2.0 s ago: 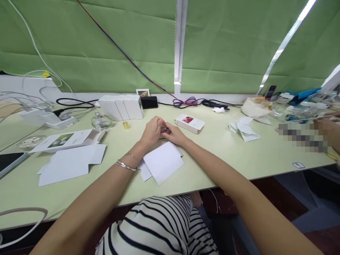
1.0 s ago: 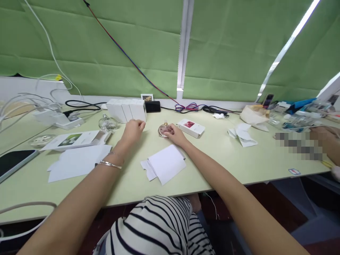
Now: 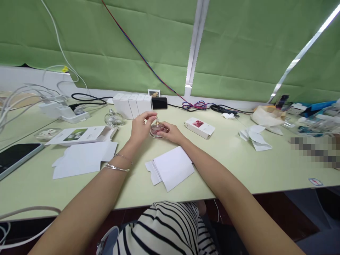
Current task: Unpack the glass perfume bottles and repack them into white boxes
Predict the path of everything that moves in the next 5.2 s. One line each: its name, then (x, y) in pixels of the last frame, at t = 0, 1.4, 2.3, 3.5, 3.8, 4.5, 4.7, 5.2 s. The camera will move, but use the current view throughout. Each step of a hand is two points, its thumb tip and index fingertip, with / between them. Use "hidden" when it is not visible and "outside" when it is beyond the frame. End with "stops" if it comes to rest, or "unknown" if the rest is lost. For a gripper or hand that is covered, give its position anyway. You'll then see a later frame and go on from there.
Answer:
round pink glass perfume bottle: (158, 129) (162, 129) (170, 121) (167, 124) stops
right hand: (156, 134)/(156, 126) (156, 133)/(156, 129) (167, 125)/(166, 121) (166, 126)/(168, 123) stops

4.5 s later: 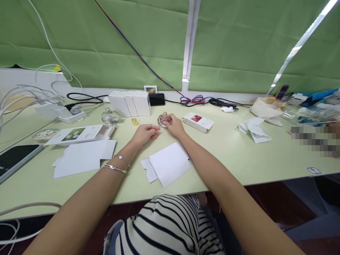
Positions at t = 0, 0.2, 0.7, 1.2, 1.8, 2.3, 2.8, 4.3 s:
round pink glass perfume bottle: (164, 120) (164, 120) (164, 119) (164, 120) (160, 118) (141, 115) (137, 116) (134, 115)
white cardboard insert: (167, 164) (167, 164) (167, 164) (167, 164) (167, 164) (167, 164) (167, 164) (168, 136)
left hand: (155, 133)/(160, 130) (153, 132)/(157, 129) (151, 130)/(155, 126) (146, 126)/(150, 124) (149, 126)/(152, 124) (140, 124)/(142, 124) (131, 124)/(133, 117) (156, 127)/(158, 125)
right hand: (163, 123)/(165, 119) (163, 123)/(165, 119) (163, 123)/(165, 120) (162, 123)/(165, 120) (161, 122)/(164, 117) (148, 120)/(147, 112) (149, 123)/(145, 113) (172, 138)/(176, 125)

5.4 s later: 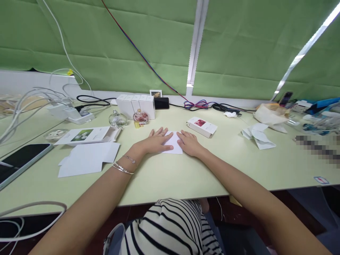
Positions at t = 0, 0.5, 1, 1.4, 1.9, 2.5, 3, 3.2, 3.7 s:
white cardboard insert: (172, 144) (170, 153) (165, 162) (165, 162) (165, 162) (165, 162) (165, 162) (165, 162) hidden
white perfume box with pink picture: (202, 127) (198, 125) (184, 123) (188, 123) (190, 116) (171, 147) (160, 160) (157, 162) (146, 178)
left hand: (174, 147)/(173, 134) (178, 140)/(175, 142) (180, 141)/(180, 124) (173, 138)/(181, 124) (171, 130)/(171, 116) (175, 139)/(174, 136) (153, 116)/(157, 120) (165, 130)/(166, 129) (164, 179)/(159, 156)
right hand: (178, 140)/(177, 133) (197, 131)/(205, 120) (188, 120)/(177, 122) (183, 122)/(183, 122) (191, 121)/(192, 117) (179, 133)/(174, 130) (174, 142)/(175, 139) (171, 150)/(171, 146) (160, 163)/(158, 157)

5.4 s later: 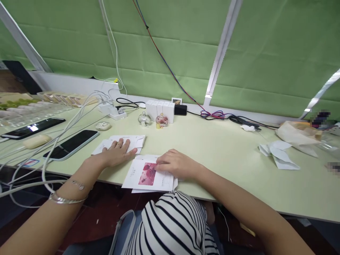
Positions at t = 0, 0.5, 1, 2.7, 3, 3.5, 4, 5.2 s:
white cardboard insert: (149, 191) hidden hidden (101, 163) stops
white perfume box with pink picture: (150, 174) (124, 167) (117, 157) (105, 147) stops
white perfume box with pink picture: (148, 108) (148, 108) (148, 108) (164, 76) (194, 130) (192, 134) stops
flattened white box with green picture: (125, 142) (131, 134) hidden (125, 125) stops
flattened white cardboard insert: (105, 149) hidden hidden (126, 136) stops
left hand: (135, 150)/(128, 141) (140, 131)/(134, 133) unknown
right hand: (161, 170)/(154, 170) (131, 187)/(127, 166) (115, 171)/(117, 153) (188, 130)/(186, 128) (192, 138)/(196, 122) (191, 145)/(194, 128) stops

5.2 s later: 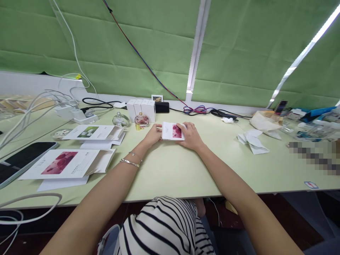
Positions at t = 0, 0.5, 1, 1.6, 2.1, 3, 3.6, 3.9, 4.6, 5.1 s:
round pink glass perfume bottle: hidden hidden hidden (161, 130) (170, 137) (171, 138) (185, 124) (179, 132) (169, 136) (169, 136)
white cardboard insert: hidden (168, 135) (174, 135) (171, 133) (176, 130) (176, 129) (181, 152) (181, 159) stops
white perfume box with pink picture: (173, 132) (182, 134) (195, 131) (207, 131) stops
gold perfume cap: hidden hidden hidden (160, 126) (161, 127) (164, 130) (185, 113) (176, 125) (152, 110) hidden
left hand: (165, 136)/(164, 128) (169, 137)/(172, 134) (165, 139)/(168, 135) (157, 122)/(160, 123) (164, 124)/(167, 124) (153, 117)/(157, 119) (180, 143)/(182, 144) (178, 134)/(171, 143) (155, 111)/(157, 114) (159, 122)/(159, 120)
right hand: (176, 142)/(177, 124) (186, 145)/(183, 128) (191, 136)/(193, 124) (177, 140)/(177, 128) (186, 134)/(183, 126) (171, 139)/(172, 128) (184, 125)/(187, 119) (178, 135)/(180, 131) (170, 140)/(171, 136) (170, 140)/(171, 135)

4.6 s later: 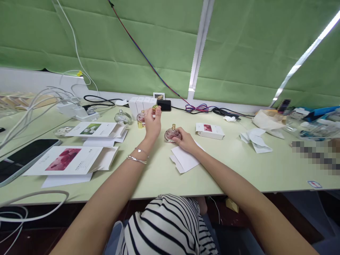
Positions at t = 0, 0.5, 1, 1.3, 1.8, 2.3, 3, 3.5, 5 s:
round pink glass perfume bottle: (172, 135) (172, 135) (176, 134) (176, 133) (174, 133) (175, 131) (161, 119) stops
white cardboard insert: (184, 159) (184, 159) (184, 159) (184, 159) (184, 159) (184, 159) (184, 159) (175, 150) (181, 147)
white perfume box with pink picture: (210, 130) (210, 130) (210, 130) (210, 130) (210, 130) (210, 130) (210, 130) (210, 130) (203, 123)
gold perfume cap: (156, 108) hidden hidden hidden (157, 126) stops
left hand: (158, 109)/(160, 113) (162, 120)/(162, 119) (176, 125)/(176, 128) (177, 124)/(177, 127) (155, 85)/(162, 96) (164, 125)/(165, 125) (161, 130)/(155, 116) (182, 137)/(183, 137) (192, 141)/(191, 124)
right hand: (173, 139)/(173, 134) (173, 139)/(173, 134) (174, 139)/(172, 133) (174, 139)/(172, 132) (173, 138)/(173, 133) (174, 136)/(175, 131) (171, 124)/(171, 116) (182, 140)/(182, 134) (210, 114)/(199, 117)

